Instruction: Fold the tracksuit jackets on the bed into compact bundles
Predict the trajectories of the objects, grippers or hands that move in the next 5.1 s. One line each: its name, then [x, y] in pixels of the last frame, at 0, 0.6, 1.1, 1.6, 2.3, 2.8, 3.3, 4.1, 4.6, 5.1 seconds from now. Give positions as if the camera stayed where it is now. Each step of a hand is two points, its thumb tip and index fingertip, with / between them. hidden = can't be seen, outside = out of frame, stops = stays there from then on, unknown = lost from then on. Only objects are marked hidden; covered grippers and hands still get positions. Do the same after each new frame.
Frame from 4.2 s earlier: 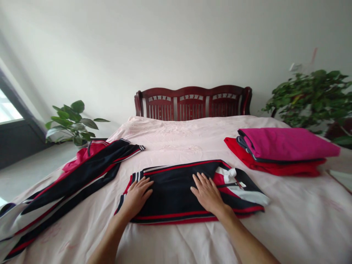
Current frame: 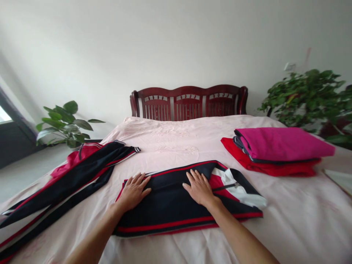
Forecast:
navy, red and white tracksuit jacket: [184, 198] [181, 200] [194, 199] [206, 198] [207, 194] [209, 196] [208, 196] [206, 197] [197, 198] [187, 198]
left hand: [149, 189]/[150, 177] [127, 198]/[124, 195] [156, 181]/[156, 169] [188, 181]/[182, 171] [204, 227]/[205, 207] [166, 170]/[164, 166] [162, 169]/[164, 170] [179, 188]/[179, 187] unknown
right hand: [183, 184]/[187, 173] [179, 191]/[171, 179] [166, 174]/[151, 177] [191, 179]/[189, 183] [185, 182]/[183, 170] [181, 196]/[177, 193] [176, 224]/[180, 225] [188, 190]/[187, 176] unknown

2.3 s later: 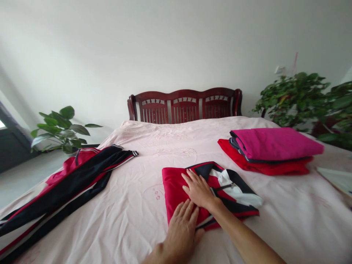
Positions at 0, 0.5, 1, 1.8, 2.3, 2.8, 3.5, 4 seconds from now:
navy, red and white tracksuit jacket: [205, 195] [207, 197] [205, 197] [204, 199] [195, 200] [186, 201] [188, 201] [188, 202]
left hand: [203, 229]/[203, 208] [164, 173]/[162, 168] [160, 172]/[162, 173] [177, 190]/[178, 190] unknown
right hand: [183, 184]/[181, 173] [179, 198]/[176, 195] [175, 227]/[179, 228] [186, 192]/[185, 178] unknown

